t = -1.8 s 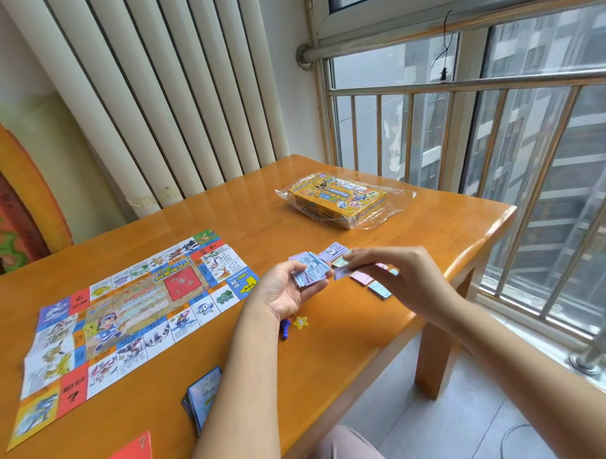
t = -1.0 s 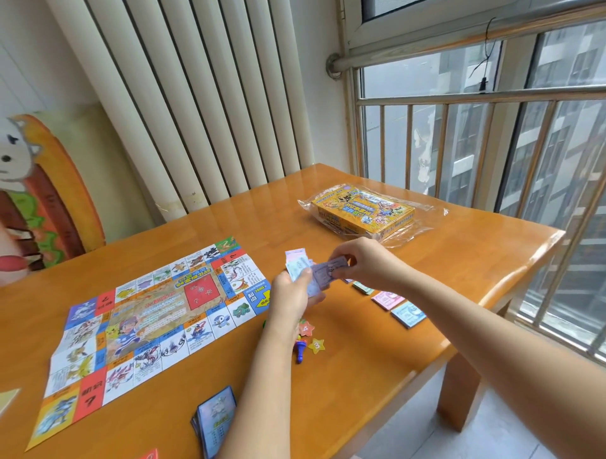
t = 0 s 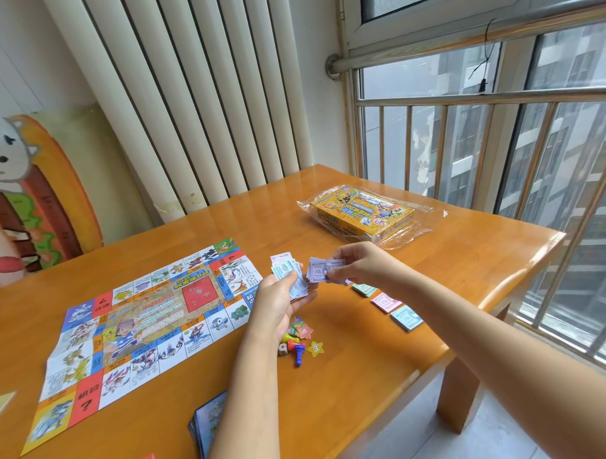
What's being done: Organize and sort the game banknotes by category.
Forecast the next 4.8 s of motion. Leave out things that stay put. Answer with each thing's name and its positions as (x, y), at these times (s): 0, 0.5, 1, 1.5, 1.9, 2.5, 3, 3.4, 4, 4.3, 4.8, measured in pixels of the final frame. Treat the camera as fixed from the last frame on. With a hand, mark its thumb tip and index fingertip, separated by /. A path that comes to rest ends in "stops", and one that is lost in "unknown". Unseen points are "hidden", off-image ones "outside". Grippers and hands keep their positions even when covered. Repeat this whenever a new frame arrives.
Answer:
stack of mixed game banknotes: (290, 275) (295, 269) (293, 265) (293, 277) (308, 277) (309, 278) (308, 277) (310, 276) (304, 274) (316, 267) (334, 264)
purple game banknotes: (325, 270) (329, 267) (335, 258) (360, 245) (352, 263) (354, 271) stops
blue game banknotes: hidden hidden (311, 262) (310, 261) (320, 259) (323, 259) (322, 260) (325, 260) (319, 257) (334, 249) (367, 246)
left hand: (297, 272)/(303, 269) (313, 266)/(313, 270) (321, 267)/(313, 267) (304, 267)/(308, 268) (316, 271)/(315, 276) (315, 274)/(314, 278) (315, 273)/(316, 275) (316, 271)/(316, 273) (313, 265)/(317, 266) (321, 258)/(332, 257) (339, 267)/(345, 257)
right hand: (326, 276)/(327, 274) (328, 269)/(329, 269) (332, 259)/(334, 261) (361, 247)/(364, 244) (354, 259)/(346, 251) (368, 255)/(355, 262) (358, 276)/(339, 270) (357, 277)/(340, 270) (338, 242)/(331, 245) (331, 249)/(336, 255) (373, 244)/(370, 248)

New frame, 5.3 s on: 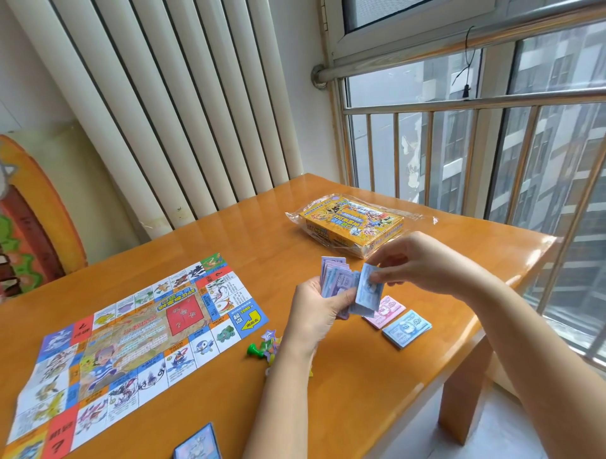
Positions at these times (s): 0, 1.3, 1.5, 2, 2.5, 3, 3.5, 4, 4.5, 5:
stack of mixed game banknotes: (337, 282) (336, 321) (345, 327) (363, 335) (363, 337) (363, 337) (355, 330) (356, 312) (337, 295) (292, 295)
blue game banknotes: (368, 289) (377, 334) (411, 306) (410, 326) (409, 329) stops
purple game banknote: (345, 285) (337, 324) (346, 329) (364, 337) (364, 339) (364, 338) (356, 331) (375, 312) (368, 285) (365, 251)
small bunch of blue game banknotes: hidden hidden hidden hidden hidden hidden hidden hidden (349, 295) (296, 295)
left hand: (361, 289)/(355, 284) (343, 313)/(356, 321) (353, 317)/(366, 326) (373, 325)/(386, 333) (373, 326)/(387, 336) (373, 326)/(389, 335) (367, 320)/(380, 324) (367, 316)/(380, 309) (354, 306)/(359, 285) (297, 301)/(304, 291)
right hand: (368, 279)/(365, 274) (384, 333)/(382, 330) (414, 304)/(415, 295) (409, 321)/(403, 311) (425, 338)/(400, 314) (414, 344)/(388, 320) (398, 332)/(388, 311) (371, 308)/(377, 312) (361, 297)/(357, 308) (375, 265)/(376, 273)

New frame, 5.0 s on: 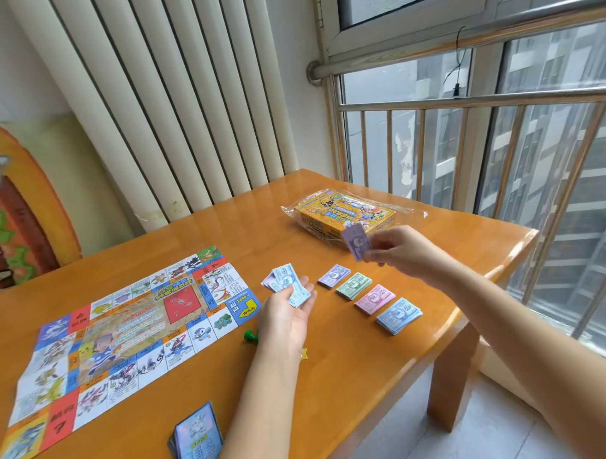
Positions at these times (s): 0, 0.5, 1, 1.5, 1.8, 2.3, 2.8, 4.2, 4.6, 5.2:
stack of mixed game banknotes: (287, 284) (294, 275) (295, 283) (299, 280) (297, 278) (297, 279) (299, 280) (306, 261) (312, 261) (313, 270)
purple game banknote: (357, 241) (332, 246) (333, 266) (332, 274) (332, 274) (328, 274) (327, 274) hidden hidden (330, 276)
small bunch of blue game banknotes: (291, 284) (297, 274) (298, 282) (302, 279) (301, 277) (300, 279) (303, 279) (343, 271) (346, 278) (349, 296)
left hand: (292, 289)/(299, 280) (295, 279)/(302, 273) (296, 286)/(302, 281) (302, 283)/(308, 280) (300, 282)/(303, 280) (298, 284)/(302, 282) (301, 285)/(307, 281) (329, 271)/(324, 260) (334, 270)/(328, 262) (317, 265)/(329, 266)
right hand: (367, 255)/(368, 261) (340, 239)/(334, 236) (344, 248)/(325, 262) (350, 262)/(327, 263) (347, 270)/(322, 266) (335, 281)/(319, 271) (329, 285)/(313, 275) (347, 264)/(350, 258) (350, 272)/(356, 271) (352, 291)/(356, 291)

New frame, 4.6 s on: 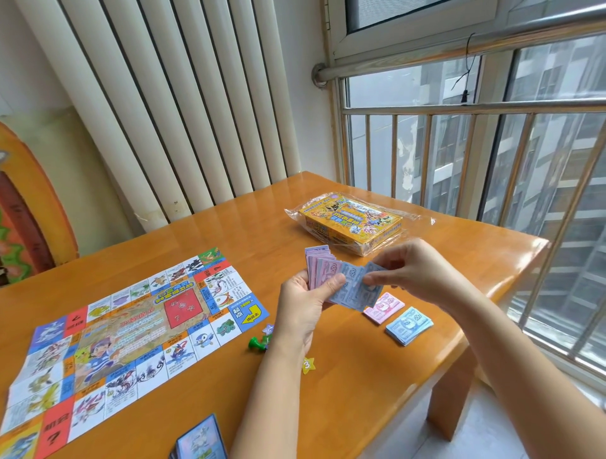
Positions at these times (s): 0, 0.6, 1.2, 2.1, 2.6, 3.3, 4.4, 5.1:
stack of mixed game banknotes: (322, 268) (322, 278) (322, 293) (351, 317) (363, 321) (354, 297) (341, 305) (355, 289)
small bunch of blue game banknotes: (357, 287) (360, 306) (344, 350) (416, 306) (411, 326) stops
pink game banknote: (327, 272) (319, 281) (319, 293) (348, 316) (361, 321) (362, 307) (382, 307) hidden
blue game banknote: hidden hidden hidden hidden hidden (373, 316) (347, 308) (375, 309)
left hand: (344, 277)/(339, 269) (327, 271)/(339, 274) (321, 288)/(337, 287) (349, 311)/(364, 320) (363, 318)/(376, 329) (370, 304)/(369, 295) (341, 308)/(351, 311) (367, 298)/(373, 292)
right hand: (362, 281)/(368, 280) (363, 300)/(368, 300) (348, 350)/(345, 348) (413, 304)/(405, 298) (419, 328)/(399, 306) (379, 289)/(389, 291) (379, 294)/(395, 299) (373, 290)/(381, 296)

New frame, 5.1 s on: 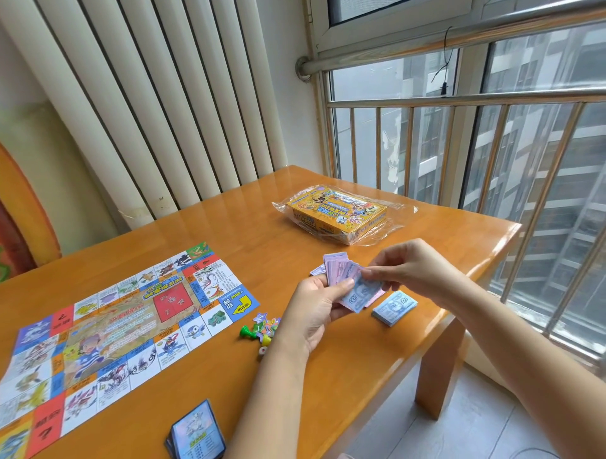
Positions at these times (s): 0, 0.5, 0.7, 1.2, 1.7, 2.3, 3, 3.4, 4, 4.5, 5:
stack of mixed game banknotes: (342, 274) (353, 286) (356, 288) (355, 280) (354, 298) (358, 302) (340, 280) (338, 283) (327, 290) (328, 287) (311, 276)
blue game banknote: (361, 292) (389, 283) (391, 272) (399, 265) (398, 298) (394, 307) stops
green game banknote: hidden hidden hidden hidden hidden hidden hidden (355, 282) (334, 289) (338, 285) (354, 272)
left hand: (353, 282)/(359, 277) (358, 286)/(369, 283) (358, 283)/(371, 282) (354, 277)/(369, 275) (354, 297)/(365, 303) (356, 301)/(366, 309) (348, 278)/(357, 276) (344, 283)/(352, 282) (326, 293)/(338, 295) (329, 290)/(341, 286) (319, 280)/(326, 272)
right hand: (358, 275)/(366, 280) (392, 269)/(395, 276) (397, 268)/(397, 262) (395, 264)/(398, 270) (400, 303)/(397, 294) (407, 319)/(383, 291) (369, 274)/(372, 275) (374, 275)/(369, 272) (369, 276)/(386, 284) (366, 269)/(378, 276) (359, 257)/(361, 261)

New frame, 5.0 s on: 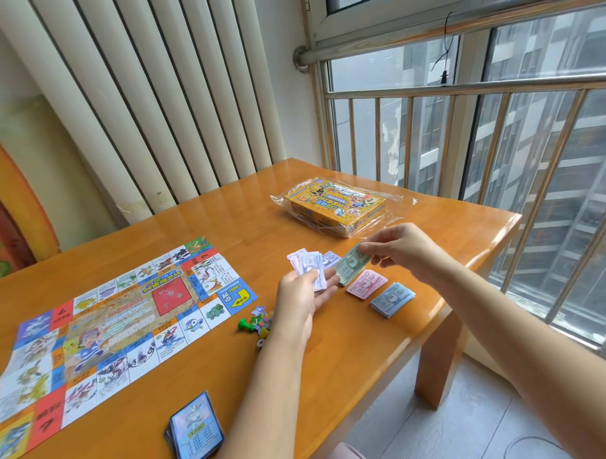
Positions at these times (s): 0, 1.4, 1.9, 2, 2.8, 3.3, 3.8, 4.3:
stack of mixed game banknotes: (309, 269) (304, 264) (302, 257) (300, 256) (280, 268) (288, 268) stops
purple game banknote: (314, 270) (326, 267) (329, 261) (329, 260) (334, 222) (323, 260) stops
left hand: (317, 273)/(323, 264) (325, 275)/(322, 266) (322, 266)/(320, 257) (321, 266)/(318, 255) (283, 272)/(291, 270) (291, 272)/(291, 270) stops
right hand: (357, 249)/(359, 253) (334, 247)/(341, 260) (334, 250)/(332, 248) (333, 249)/(330, 243) (339, 220)/(326, 220) (321, 255)/(309, 254) (333, 263)/(307, 252) (326, 273)/(310, 261)

